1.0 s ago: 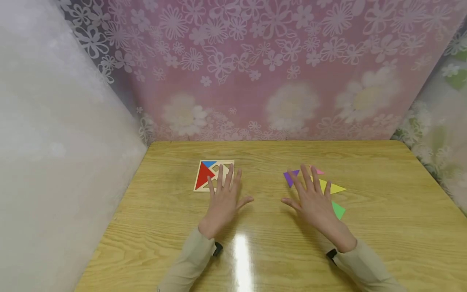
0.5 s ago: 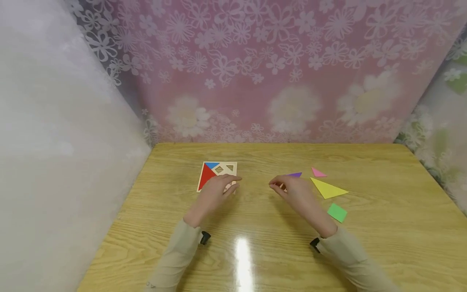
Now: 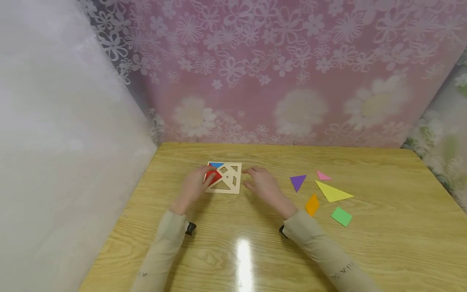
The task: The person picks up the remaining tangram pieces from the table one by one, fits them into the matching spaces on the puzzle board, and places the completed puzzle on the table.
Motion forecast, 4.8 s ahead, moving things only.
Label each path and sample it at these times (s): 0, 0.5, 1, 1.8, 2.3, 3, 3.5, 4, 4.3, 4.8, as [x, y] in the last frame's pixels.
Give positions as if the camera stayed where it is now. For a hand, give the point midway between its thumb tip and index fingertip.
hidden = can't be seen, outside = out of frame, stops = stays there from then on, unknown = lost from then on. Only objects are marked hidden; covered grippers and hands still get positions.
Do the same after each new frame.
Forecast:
wooden tangram puzzle board: [223, 178] [223, 177] [223, 178] [228, 180] [231, 182] [238, 185] [243, 187] [248, 189] [251, 190] [257, 192]
right hand: [247, 177] [239, 179] [240, 180] [247, 182] [249, 184] [256, 188] [262, 191] [268, 193] unknown

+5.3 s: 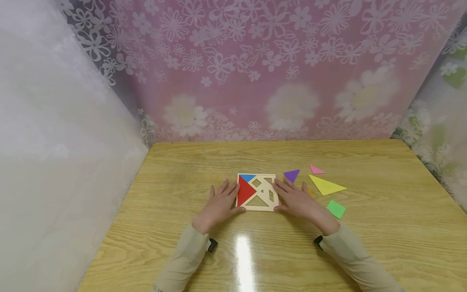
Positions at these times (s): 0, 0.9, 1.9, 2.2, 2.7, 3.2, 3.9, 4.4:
wooden tangram puzzle board: [258, 191] hidden [271, 199] stops

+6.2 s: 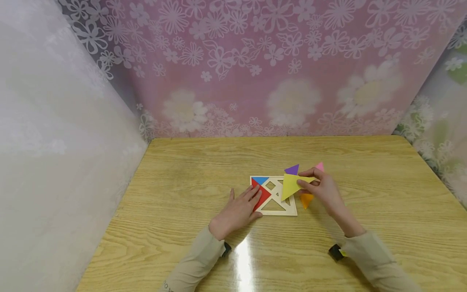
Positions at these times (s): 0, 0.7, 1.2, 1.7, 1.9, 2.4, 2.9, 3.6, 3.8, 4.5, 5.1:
large yellow triangle: [293, 185] [274, 194] [271, 203] [274, 206] stops
right hand: [302, 178] [285, 190] [281, 198] [284, 203] [284, 203] [282, 202] [283, 196] [304, 175] [314, 175] [311, 194] [308, 195]

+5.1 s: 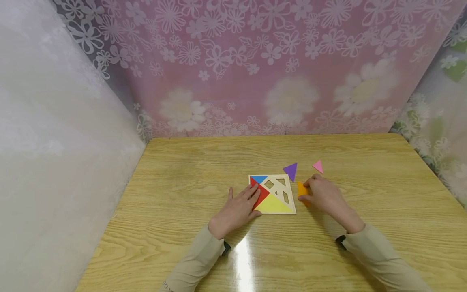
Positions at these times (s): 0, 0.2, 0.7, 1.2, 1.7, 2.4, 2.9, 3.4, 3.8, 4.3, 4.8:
orange parallelogram: [302, 191] [302, 191] [304, 189] [302, 183] [290, 187] [287, 196] stops
right hand: [307, 193] [306, 194] [308, 186] [303, 176] [292, 179] [287, 189] [286, 191] [291, 181] [301, 175] [325, 191] [335, 203]

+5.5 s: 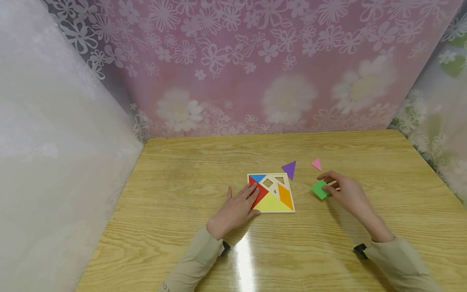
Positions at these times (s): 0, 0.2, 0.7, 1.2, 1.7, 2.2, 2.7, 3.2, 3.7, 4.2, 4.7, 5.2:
green square: [321, 190] [315, 188] [292, 185] [272, 178] [267, 182] stops
small pink triangle: [317, 164] [317, 164] [317, 164] [317, 164] [317, 164] [317, 164] [317, 164] [317, 163] [316, 163] [316, 162] [305, 163] [287, 172]
right hand: [324, 183] [319, 181] [297, 179] [278, 174] [271, 177] [272, 177] [282, 162] [304, 156] [319, 161] [318, 160] [309, 157] [293, 166]

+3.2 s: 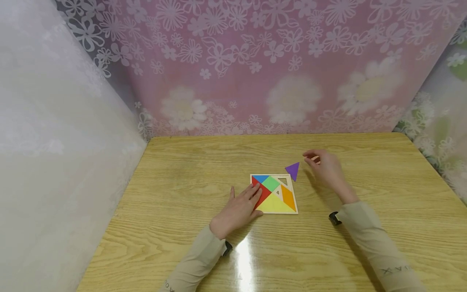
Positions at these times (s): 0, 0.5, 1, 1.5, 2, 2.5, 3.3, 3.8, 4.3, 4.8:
small pink triangle: [320, 165] [320, 164] [320, 164] [309, 164] [291, 173] [279, 185] [278, 192] stops
right hand: [309, 157] [323, 162] [322, 162] [313, 158] [297, 167] [286, 179] [284, 186] [289, 172] [295, 166] [295, 169]

